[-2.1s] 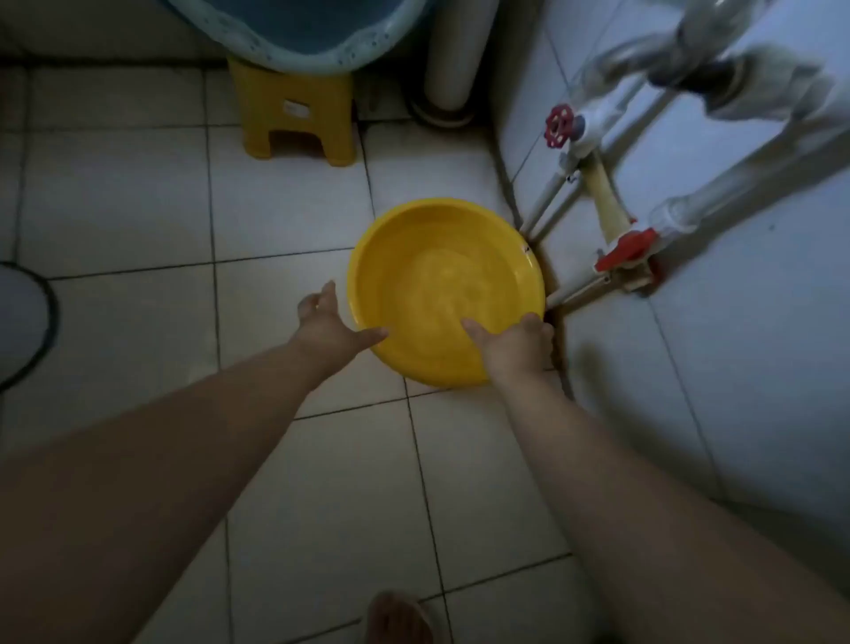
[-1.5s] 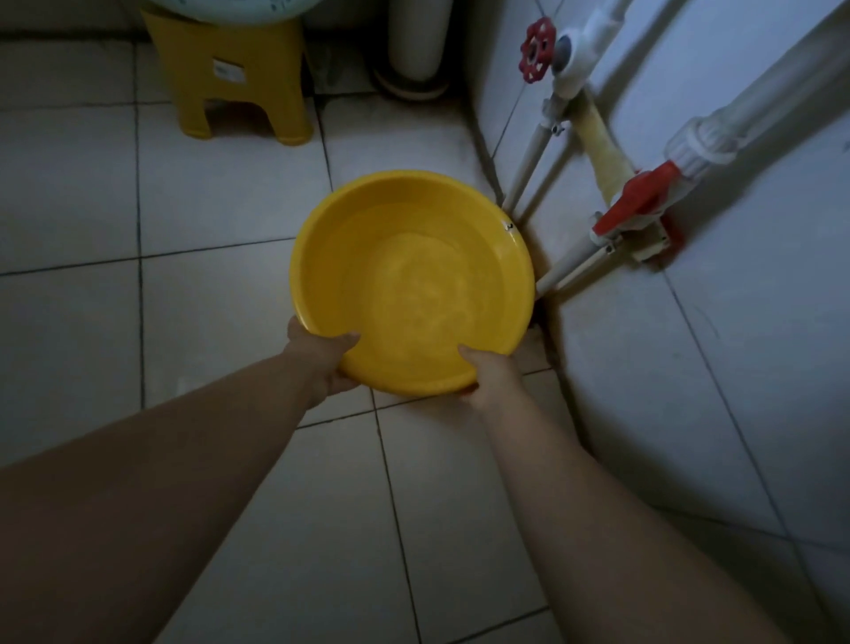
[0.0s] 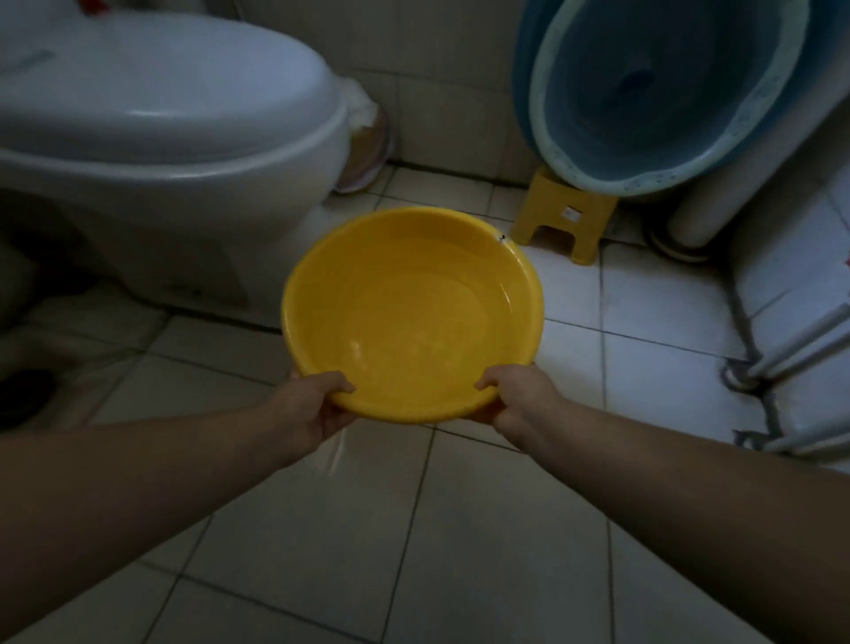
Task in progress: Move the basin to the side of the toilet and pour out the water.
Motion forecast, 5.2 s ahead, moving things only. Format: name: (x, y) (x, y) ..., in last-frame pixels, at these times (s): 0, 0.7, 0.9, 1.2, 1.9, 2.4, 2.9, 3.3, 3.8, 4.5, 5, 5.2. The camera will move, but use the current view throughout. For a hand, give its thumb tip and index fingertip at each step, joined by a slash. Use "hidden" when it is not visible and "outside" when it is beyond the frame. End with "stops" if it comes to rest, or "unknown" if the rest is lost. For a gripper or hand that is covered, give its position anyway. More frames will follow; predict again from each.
yellow plastic basin: (413, 315) (154, 365) (94, 356) (17, 343) outside outside outside outside outside outside outside outside
left hand: (355, 388)/(339, 360) (96, 458)/(79, 427) (35, 451)/(18, 423) outside outside outside outside outside outside outside outside outside
right hand: (474, 391)/(488, 356) (234, 409)/(261, 366) (179, 395)/(210, 353) (102, 372)/(137, 336) (56, 352)/(82, 322) (37, 335)/(60, 311) (15, 310)/(52, 285) (4, 306)/(23, 294) outside/(30, 286) outside/(10, 276) outside/(16, 272) outside/(18, 266)

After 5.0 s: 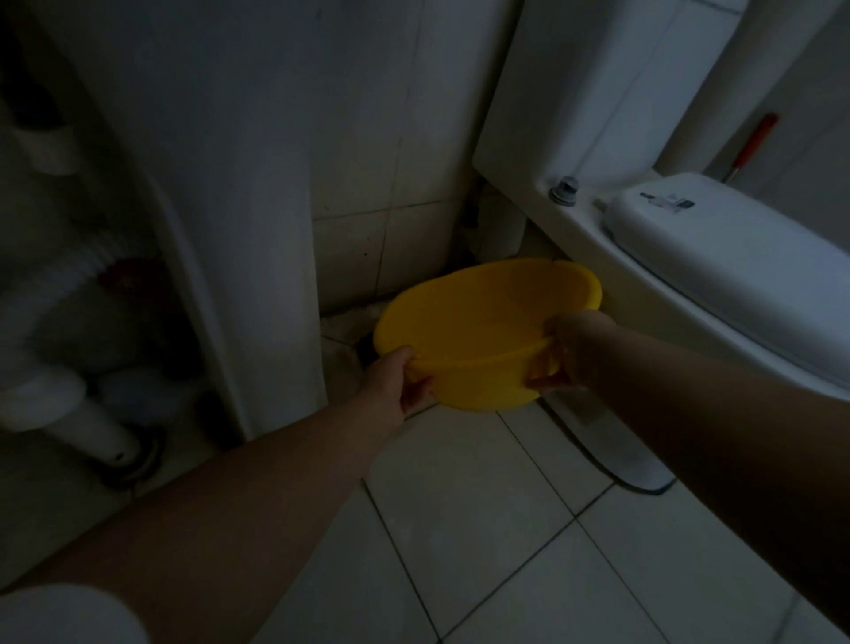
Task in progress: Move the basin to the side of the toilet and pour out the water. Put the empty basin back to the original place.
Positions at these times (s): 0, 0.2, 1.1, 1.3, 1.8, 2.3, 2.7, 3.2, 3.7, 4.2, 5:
yellow plastic basin: (487, 335) (487, 334) (483, 331) (481, 327) (476, 312) (466, 263) (472, 249) (528, 326) (557, 427) (607, 484) outside
left hand: (419, 355)/(417, 360) (420, 353)/(418, 360) (416, 352)/(413, 362) (418, 351)/(414, 365) (424, 350)/(428, 366) (444, 336)/(480, 355) (488, 352)/(511, 368) (505, 410)/(519, 432) (487, 456)/(491, 474) (508, 477)/(502, 474) outside
right hand: (542, 340)/(556, 331) (541, 339)/(559, 327) (532, 324)/(556, 318) (528, 310)/(554, 307) (513, 263)/(528, 265) (471, 222)/(491, 185) (468, 233)/(476, 187) (516, 292)/(539, 260) (574, 361)/(607, 366) (696, 499)/(709, 515) outside

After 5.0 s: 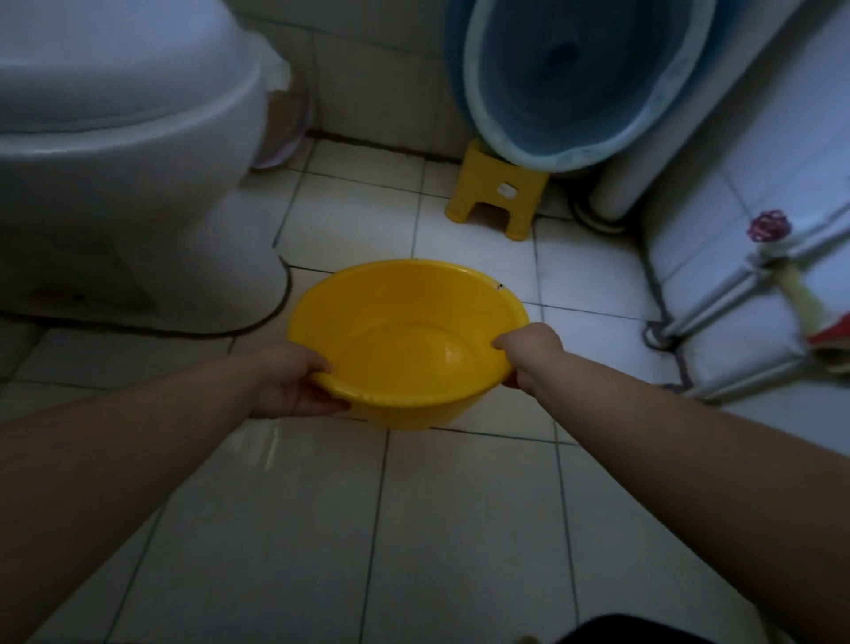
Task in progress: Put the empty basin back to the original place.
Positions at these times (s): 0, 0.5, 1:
yellow plastic basin: (408, 341) (522, 339) (603, 351)
left hand: (329, 376)/(331, 370) (462, 351)/(447, 338) (540, 369)/(525, 347)
right hand: (494, 345)/(507, 339) (611, 392)/(613, 390) (695, 412)/(698, 411)

